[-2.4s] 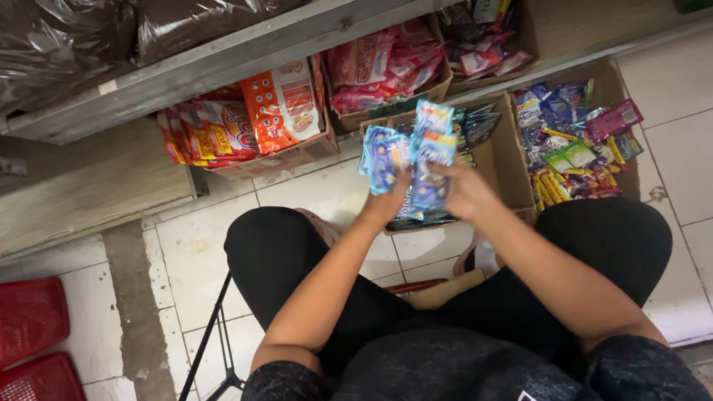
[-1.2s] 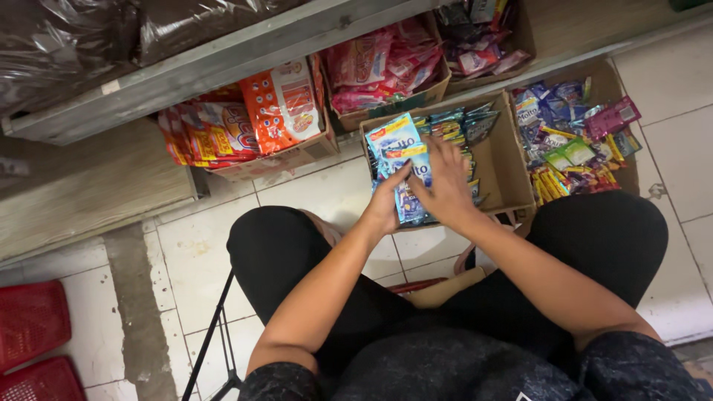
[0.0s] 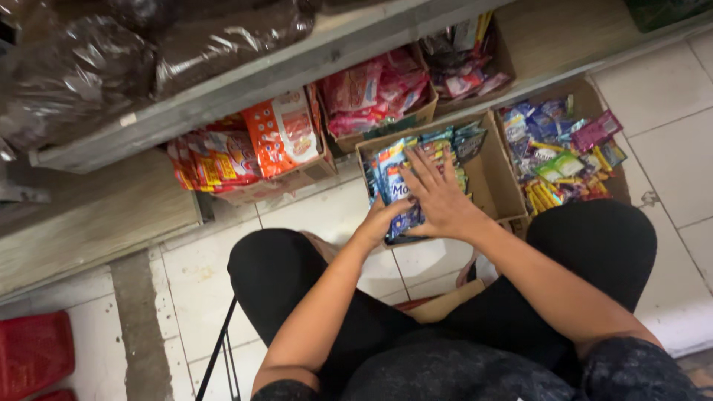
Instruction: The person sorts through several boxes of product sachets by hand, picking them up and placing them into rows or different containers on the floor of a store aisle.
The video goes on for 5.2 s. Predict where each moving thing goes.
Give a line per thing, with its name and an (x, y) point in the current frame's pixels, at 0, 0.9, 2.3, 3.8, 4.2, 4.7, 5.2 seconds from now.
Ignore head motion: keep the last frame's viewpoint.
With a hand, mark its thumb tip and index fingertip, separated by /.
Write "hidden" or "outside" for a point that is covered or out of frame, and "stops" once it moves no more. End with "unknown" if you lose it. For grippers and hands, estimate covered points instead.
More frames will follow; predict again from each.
stack of light blue Molto sachets: (398, 187) (408, 203) (403, 203) (399, 199) (397, 206) (411, 239) (423, 216)
dark blue Molto sachet: hidden (467, 138) (460, 162) hidden hidden hidden hidden
left hand: (406, 201)/(409, 185) (409, 202)/(427, 200) (405, 197)/(426, 195) (404, 201)/(410, 190) (408, 204)/(411, 190) (424, 239)/(427, 199) (414, 194)/(411, 180)
right hand: (403, 232)/(401, 165) (492, 125)/(502, 114) (481, 147)/(486, 136) (407, 237)/(396, 170) (401, 252)/(394, 167) (428, 238)/(414, 217) (437, 208)/(429, 190)

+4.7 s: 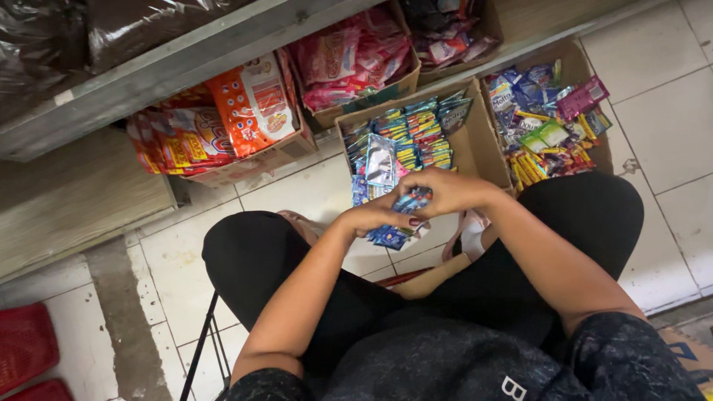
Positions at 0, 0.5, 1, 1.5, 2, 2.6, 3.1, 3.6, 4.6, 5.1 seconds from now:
stack of light blue Molto sachets: (399, 221) (413, 197) (457, 125) (447, 110) (445, 118) (444, 122) (450, 129) stops
blue detergent sachet with white seam: hidden hidden hidden hidden hidden hidden hidden (394, 154) (425, 183) (419, 180)
light blue Molto sachet with silver back: (380, 160) (380, 160) (373, 148) (373, 149) (376, 153) (375, 159) (381, 150) (401, 151) (450, 153) (447, 166)
left hand: (413, 220)/(414, 179) (401, 174)/(398, 160) (402, 184)/(388, 164) (402, 189)/(390, 169) (396, 182)/(381, 168) (374, 176)/(357, 167) (362, 173)/(352, 167) (377, 166)/(358, 146) (399, 160)/(406, 146) (404, 173)/(402, 156)
right hand: (417, 219)/(402, 198) (425, 188)/(417, 170) (471, 122)/(467, 114) (453, 118)/(451, 118) (455, 121)/(454, 111) (441, 123)/(451, 102) (382, 203)/(368, 165) (415, 156)/(410, 138) (452, 174)/(448, 151) (433, 184)/(451, 149)

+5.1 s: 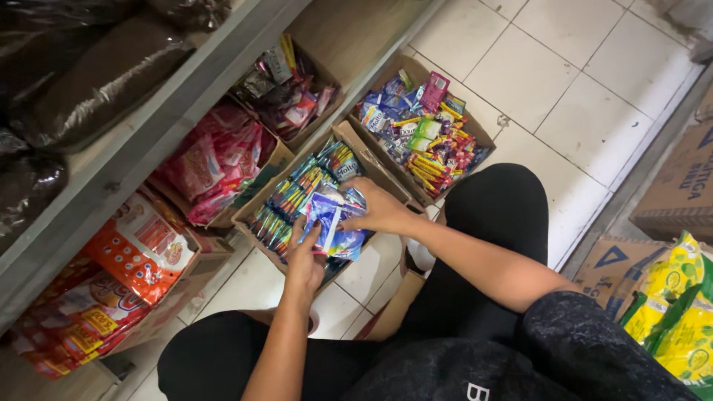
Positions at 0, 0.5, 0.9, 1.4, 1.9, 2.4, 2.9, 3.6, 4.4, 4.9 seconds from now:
blue detergent sachet with white seam: (334, 226) (340, 223) (328, 221) (333, 229) (331, 215) (334, 214) (377, 116) (361, 122) stops
pink sachet: hidden hidden (304, 228) (306, 228) (305, 219) (304, 216) (316, 220) (336, 200) (352, 201) (401, 113)
light blue Molto sachet with silver back: (350, 202) (333, 189) (311, 191) (313, 195) (283, 204) (299, 194) (292, 194) (293, 207) (296, 205) (303, 207)
left hand: (318, 227)/(311, 212) (308, 223)/(314, 211) (303, 227)/(301, 215) (301, 222)/(304, 224) (284, 223)/(282, 213) (302, 221)/(302, 216) (294, 221)/(291, 216) stops
right hand: (344, 226)/(344, 187) (348, 199)/(346, 193) (338, 212)/(340, 187) (348, 213)/(352, 205) (348, 207)/(343, 201) (349, 198)/(341, 193) (392, 143)/(384, 128) (355, 185)/(352, 176) (360, 186)/(371, 187) (415, 129)/(409, 107)

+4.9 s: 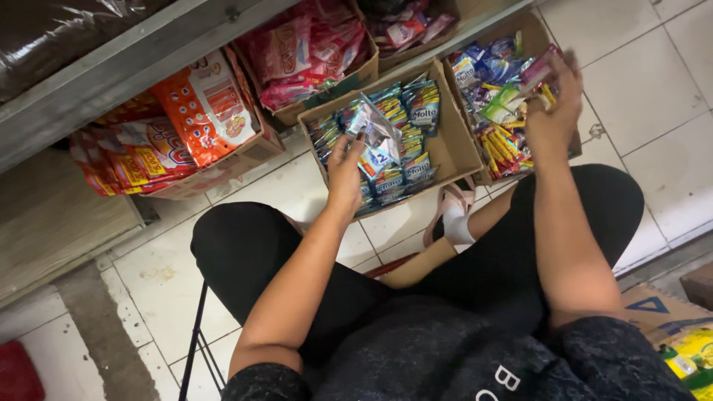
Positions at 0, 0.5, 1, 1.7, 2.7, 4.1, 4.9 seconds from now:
pink sachet: (537, 74) (512, 86) stops
light blue Molto sachet with silver back: (377, 131) (416, 130) (433, 114) (405, 170) (405, 158) (400, 170) hidden
light blue Molto sachet: (373, 160) (386, 161) (384, 139) (377, 152) (399, 160) (396, 172) hidden
left hand: (361, 141)/(363, 141) (373, 145)/(374, 130) (365, 137)/(379, 132) (384, 150)/(389, 143) (394, 156)/(400, 150) (398, 169)/(401, 159) (388, 194)/(379, 169)
right hand: (529, 100)/(538, 73) (422, 147)/(420, 131) (447, 132)/(442, 121) (426, 150)/(414, 125) (408, 166)/(410, 147) (418, 168)/(412, 161) (431, 103)/(432, 100)

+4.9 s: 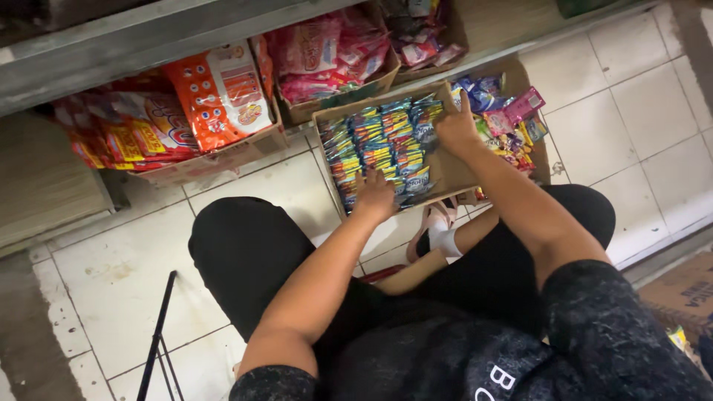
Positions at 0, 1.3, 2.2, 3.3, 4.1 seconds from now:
bunch of blue Molto sachets: hidden (480, 98) (480, 98) (479, 104) (581, 84)
left hand: (396, 209)/(389, 184) (431, 192)/(433, 176) (482, 152)/(476, 136) (480, 148)/(474, 133) (348, 160)/(352, 156)
right hand: (444, 129)/(444, 127) (581, 129)/(584, 114) (472, 148)/(475, 139) (468, 140)/(467, 123) (615, 65)/(608, 51)

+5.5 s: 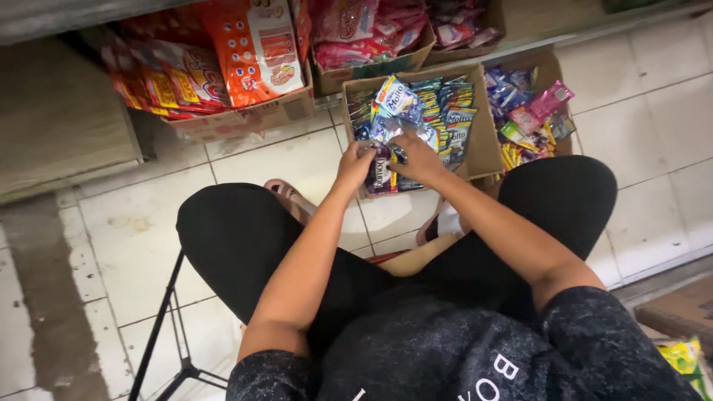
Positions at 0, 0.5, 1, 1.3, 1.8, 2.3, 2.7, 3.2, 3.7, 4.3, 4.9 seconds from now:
bunch of blue Molto sachets: (399, 111) (399, 120) (399, 120) (399, 121) (400, 126) (407, 136) (409, 134) (403, 139) (403, 140) (403, 142) (416, 143)
dark purple Downy sachet: (381, 172) (465, 122) hidden hidden hidden hidden hidden hidden hidden hidden hidden
left hand: (373, 150)/(370, 145) (371, 158)/(374, 155) (371, 159)/(370, 154) (371, 159)/(370, 155) (370, 152)/(374, 150) (370, 156)/(370, 150) (373, 158)/(374, 155) (380, 163)/(384, 159) (382, 162)/(384, 155) (390, 170)/(389, 166) (367, 145)/(390, 157)
right hand: (392, 168)/(393, 146) (459, 136)/(460, 122) (409, 161)/(412, 129) (402, 158)/(400, 137) (418, 139)/(416, 144) (436, 121)/(431, 128) (438, 123)/(433, 124) (412, 152)/(409, 146) (410, 151)/(411, 148) (404, 157)/(407, 144) (439, 135)/(439, 122)

